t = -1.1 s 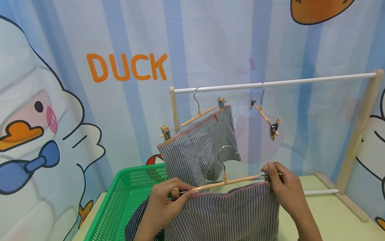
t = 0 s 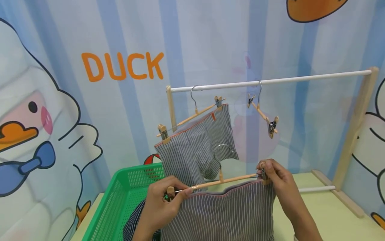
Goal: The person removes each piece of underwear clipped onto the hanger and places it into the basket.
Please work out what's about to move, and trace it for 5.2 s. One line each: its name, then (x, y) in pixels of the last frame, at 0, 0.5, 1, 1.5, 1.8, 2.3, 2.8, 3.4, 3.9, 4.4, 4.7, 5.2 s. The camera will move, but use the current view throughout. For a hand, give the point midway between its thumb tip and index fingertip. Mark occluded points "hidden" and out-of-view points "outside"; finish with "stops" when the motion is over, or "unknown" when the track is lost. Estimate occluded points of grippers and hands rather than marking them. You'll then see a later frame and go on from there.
gray striped boxer briefs: (220, 214) (220, 214) (220, 214) (220, 214) (220, 214) (220, 214) (220, 213) (220, 213) (220, 214) (219, 215) (218, 217) (191, 223)

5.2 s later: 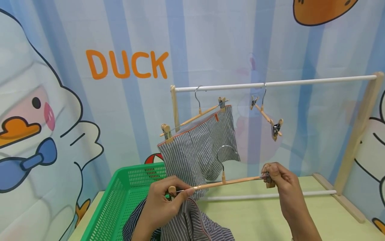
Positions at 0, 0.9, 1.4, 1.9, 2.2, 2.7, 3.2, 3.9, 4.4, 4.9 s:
wooden clip hanger: (224, 182) (225, 181) (230, 178) (233, 177) (233, 177) (234, 178) stops
gray striped boxer briefs: (194, 224) (195, 224) (194, 220) (197, 219) (197, 219) (198, 218) (200, 220) (197, 220) (199, 220) (201, 221)
left hand: (193, 185) (194, 184) (189, 174) (186, 173) (186, 174) (188, 175) (188, 180) (185, 180) stops
right hand: (260, 164) (260, 163) (264, 161) (269, 160) stops

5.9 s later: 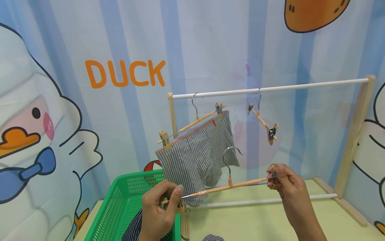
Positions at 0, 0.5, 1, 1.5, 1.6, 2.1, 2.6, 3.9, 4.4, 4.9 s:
wooden clip hanger: (230, 185) (229, 185) (229, 185) (230, 184) (230, 184) (227, 183) (225, 182) (221, 175) (219, 173) (216, 167)
left hand: (181, 186) (180, 185) (183, 186) (184, 184) (185, 184) (183, 181) (181, 179) (179, 177) stops
right hand: (266, 166) (264, 166) (263, 165) (264, 164) (264, 163) (262, 160) (259, 162) stops

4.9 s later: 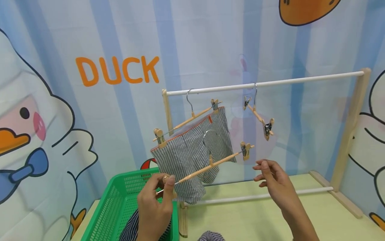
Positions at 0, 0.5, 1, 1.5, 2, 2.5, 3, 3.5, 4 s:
wooden clip hanger: (212, 165) (214, 164) (209, 158) (207, 151) (207, 147) (213, 133) (218, 122) (218, 116) (217, 109)
left hand: (175, 174) (178, 174) (178, 172) (183, 171) (187, 167) (194, 152) (201, 137) (203, 128) (204, 121)
right hand: (254, 157) (251, 158) (250, 159) (248, 160) (246, 160) stops

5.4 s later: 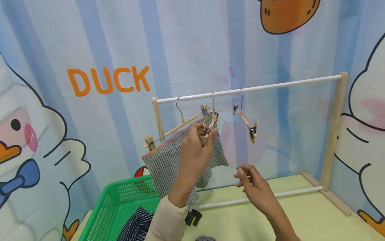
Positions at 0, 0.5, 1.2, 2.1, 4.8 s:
left hand: (210, 127) (211, 136) (196, 150) (189, 171) unknown

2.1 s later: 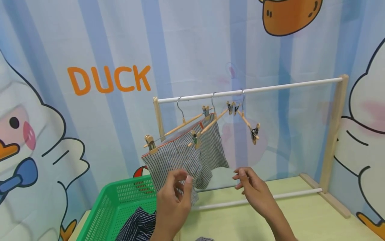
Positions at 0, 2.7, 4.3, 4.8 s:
gray striped boxer briefs: (205, 239) hidden (221, 226) (219, 217)
right hand: (232, 166) (228, 168) (224, 171) (218, 180)

